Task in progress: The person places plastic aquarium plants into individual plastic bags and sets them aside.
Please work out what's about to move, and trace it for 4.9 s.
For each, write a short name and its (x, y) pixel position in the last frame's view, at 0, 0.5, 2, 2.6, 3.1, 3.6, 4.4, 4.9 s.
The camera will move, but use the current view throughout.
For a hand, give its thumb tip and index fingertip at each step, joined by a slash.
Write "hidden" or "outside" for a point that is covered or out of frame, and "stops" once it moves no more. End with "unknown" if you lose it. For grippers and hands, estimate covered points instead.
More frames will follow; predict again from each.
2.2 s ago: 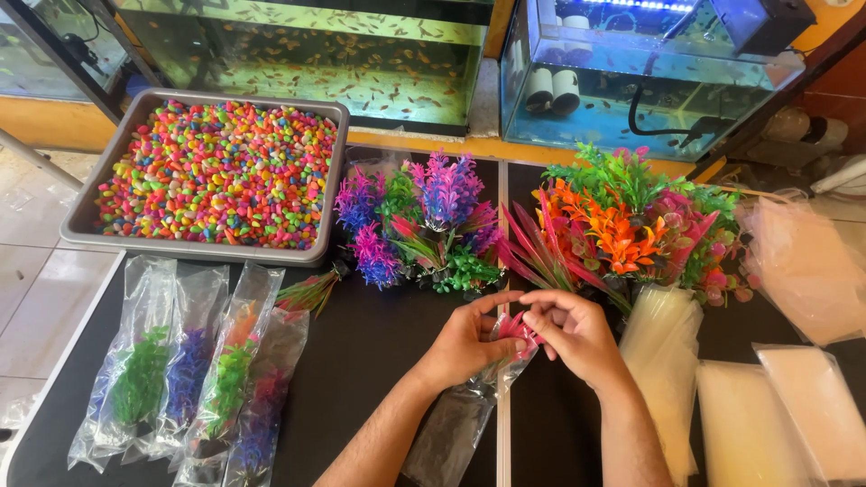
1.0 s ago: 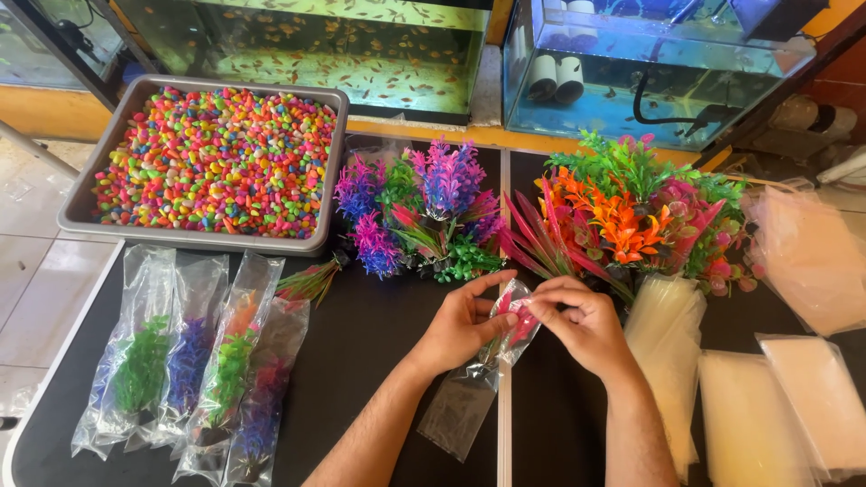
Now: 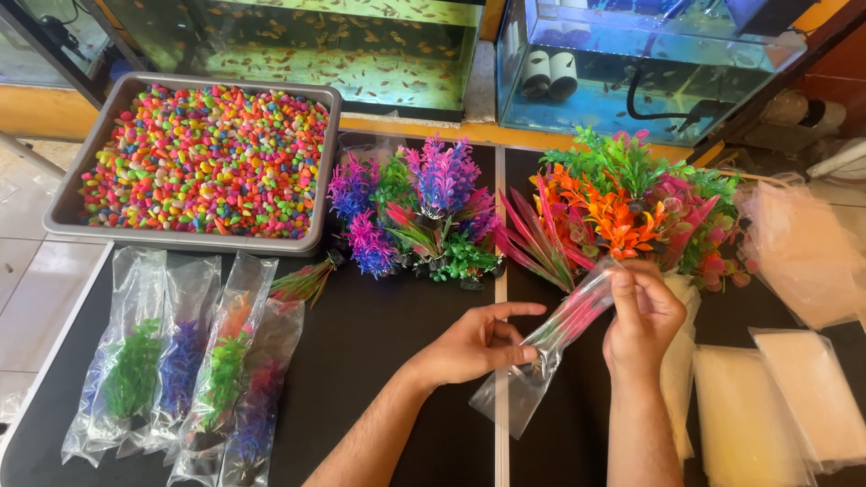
small pink and green plastic plant: (562, 331) (548, 345) (527, 303) (525, 285) (534, 302) (545, 310) (398, 274) (185, 350)
clear narrow plastic bag: (547, 344) (562, 331) (552, 298) (557, 260) (566, 290) (582, 288) (419, 231) (192, 328)
left hand: (533, 359)/(543, 307) (545, 363)/(556, 307) (507, 328)/(518, 301) (509, 321)/(511, 273) (515, 326)/(526, 307) (519, 342)/(525, 335) (366, 299)/(369, 301) (160, 363)/(169, 363)
right hand: (616, 270)/(609, 271) (624, 278)/(624, 273) (643, 276)/(626, 267) (554, 307)/(543, 256) (709, 265)/(695, 238) (639, 261)/(634, 251) (513, 289)/(501, 284) (508, 288)/(497, 284)

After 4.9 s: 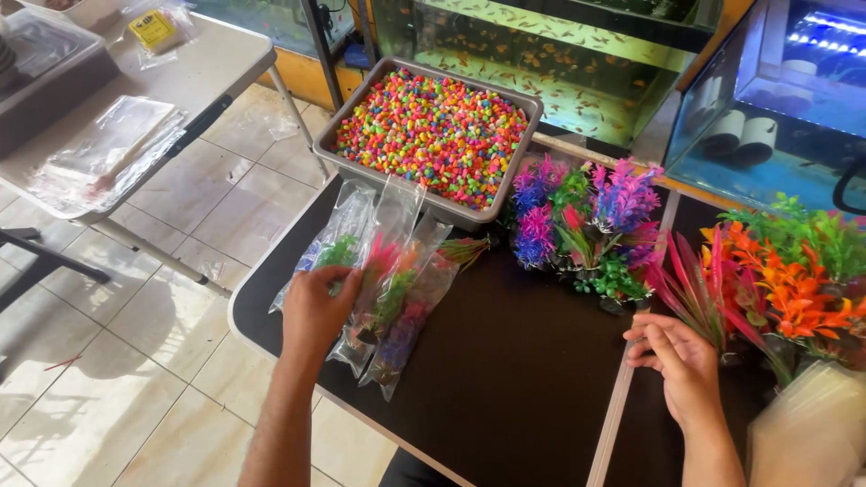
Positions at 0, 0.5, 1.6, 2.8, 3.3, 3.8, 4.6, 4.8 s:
large pink long-leaved plastic plant: (695, 298) (695, 298) (700, 308) (623, 260) (628, 265) (623, 259) (769, 300) (808, 309)
clear narrow plastic bag: hidden hidden hidden hidden outside (689, 451) (611, 410) (615, 412)
left hand: (358, 273)/(358, 277) (467, 258)/(473, 256) (631, 325)/(635, 328) (639, 313)/(638, 351) (644, 316)/(639, 355) (663, 337)/(631, 335) (648, 356)/(650, 313) (645, 350)/(647, 331)
right hand: (650, 328)/(636, 321) (645, 326)/(634, 321) (697, 368)/(720, 370) (803, 402)/(803, 395) outside (720, 394)/(723, 392) (718, 317)/(719, 312) (753, 328)/(751, 330)

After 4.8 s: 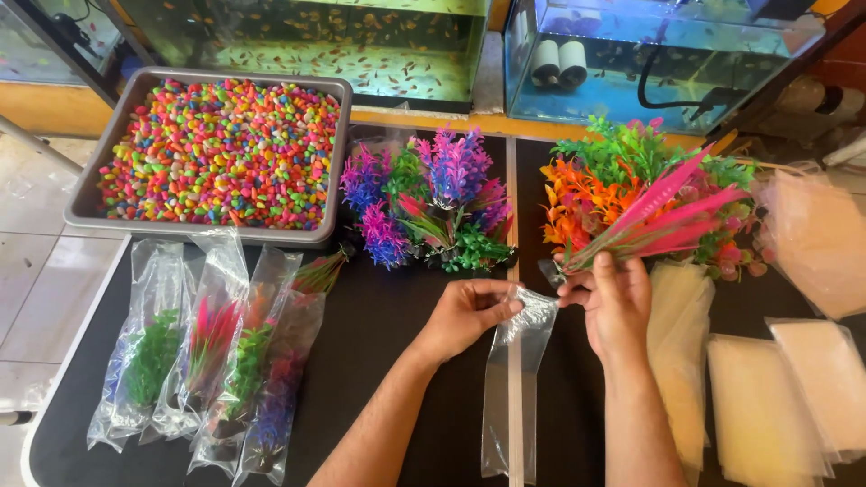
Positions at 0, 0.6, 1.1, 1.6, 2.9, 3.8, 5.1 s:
large pink long-leaved plastic plant: (633, 223) (641, 254) (635, 259) (636, 279) (635, 283) (609, 264) (592, 264)
clear narrow plastic bag: (514, 379) (514, 368) (503, 374) (497, 372) (490, 373) (470, 385) (469, 396)
left hand: (522, 309)/(519, 287) (517, 299)/(507, 295) (517, 299)/(510, 297) (517, 297)/(508, 294) (520, 299)/(519, 294) (523, 304)/(522, 291) (531, 327)/(519, 260)
right hand: (600, 254)/(600, 254) (587, 275)/(594, 264) (578, 273)/(590, 262) (569, 287)/(566, 271) (566, 291)/(561, 276) (558, 293)/(567, 281) (549, 293)/(560, 293)

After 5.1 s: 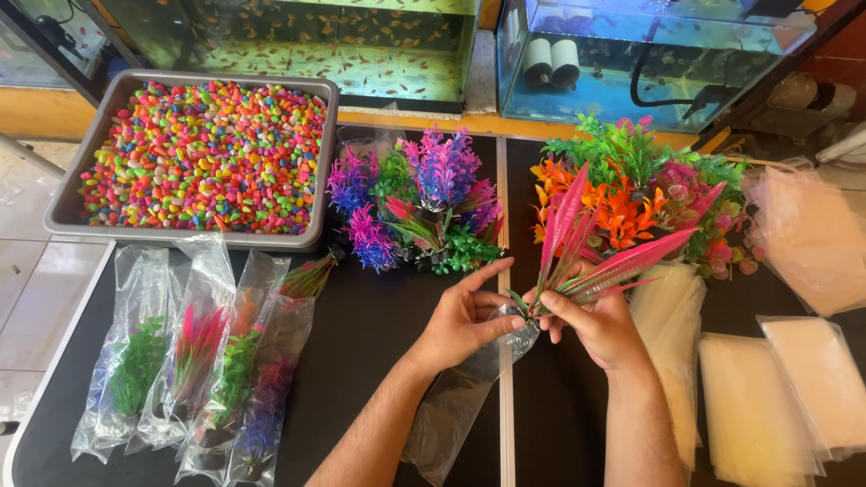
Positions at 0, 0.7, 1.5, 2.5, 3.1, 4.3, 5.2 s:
large pink long-leaved plastic plant: (582, 264) (570, 268) (585, 274) (561, 281) (561, 296) (541, 328) (534, 325)
clear narrow plastic bag: (460, 398) (461, 400) (459, 400) (462, 400) (463, 399) (482, 390) (503, 354)
left hand: (522, 328)/(509, 260) (525, 337)/(515, 261) (523, 334)/(522, 279) (525, 350)/(524, 278) (528, 351)/(523, 274) (530, 358)/(529, 283) (525, 358)/(527, 283)
right hand: (540, 294)/(551, 293) (533, 322)/(518, 299) (553, 295)/(551, 289) (528, 305)/(521, 287) (535, 293)/(535, 292) (563, 267)/(557, 278) (583, 255)/(571, 253)

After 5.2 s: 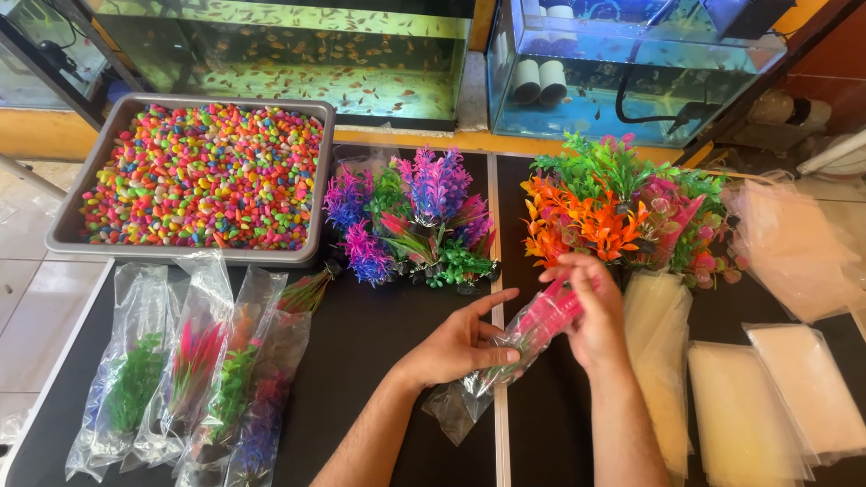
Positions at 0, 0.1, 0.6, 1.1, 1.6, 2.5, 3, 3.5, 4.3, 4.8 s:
large pink long-leaved plastic plant: (528, 334) (529, 334) (490, 356) (493, 342) (502, 350) (505, 351) (506, 348) (507, 356) (500, 344) (533, 335)
clear narrow plastic bag: (498, 364) (497, 364) (481, 367) (486, 349) (495, 357) (500, 357) (500, 355) (500, 362) (494, 352) (530, 337)
left hand: (519, 366)/(520, 293) (517, 364)/(518, 292) (514, 342)/(506, 282) (516, 332)/(501, 269) (522, 347)/(514, 282) (516, 348)/(515, 289) (520, 352)/(517, 283) (519, 360)/(521, 292) (518, 341)/(510, 276) (523, 357)/(517, 361)
right hand: (573, 265)/(562, 264) (586, 265)/(573, 257) (519, 283)/(506, 272) (543, 288)/(544, 289) (564, 292)/(550, 271) (597, 295)/(569, 279) (579, 297)/(552, 273) (545, 309)/(539, 299) (549, 302)/(541, 301) (589, 270)/(581, 268)

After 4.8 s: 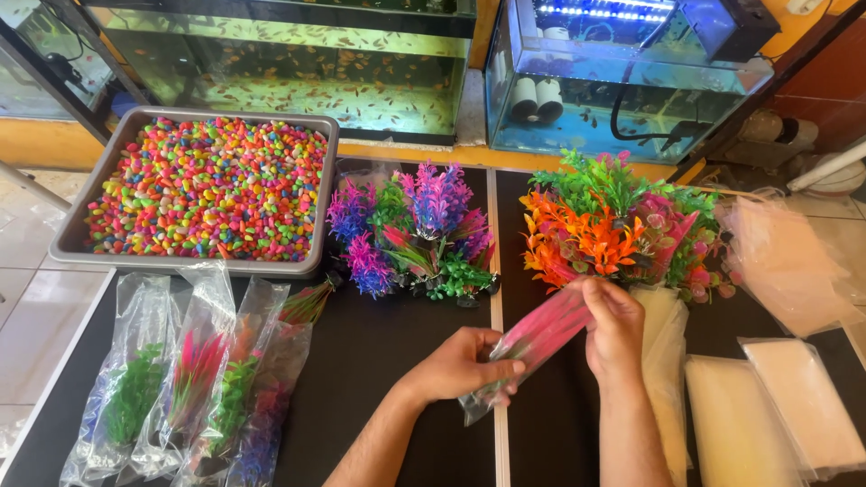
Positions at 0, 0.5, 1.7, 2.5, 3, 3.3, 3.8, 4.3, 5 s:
large pink long-leaved plastic plant: (532, 346) (532, 307) (571, 322) (561, 305) (501, 269) (233, 301) (156, 360) (143, 373) (143, 373)
clear narrow plastic bag: (529, 349) (532, 307) (571, 322) (563, 305) (502, 272) (233, 306) (155, 365) (142, 380) (142, 380)
left hand: (523, 369)/(516, 373) (525, 336)/(524, 343) (529, 387)/(530, 369) (525, 370)/(525, 357) (477, 362)/(462, 307) (228, 396)/(207, 355) (149, 414)/(131, 396) (218, 400)/(207, 382) (478, 347)/(488, 336)
right hand: (586, 282)/(579, 281) (534, 294)/(533, 288) (630, 276)/(629, 277) (634, 278)/(595, 268) (587, 274)/(539, 282) (583, 273)/(536, 281) (578, 272)/(536, 280) (566, 277)/(534, 283) (669, 343)/(684, 346)

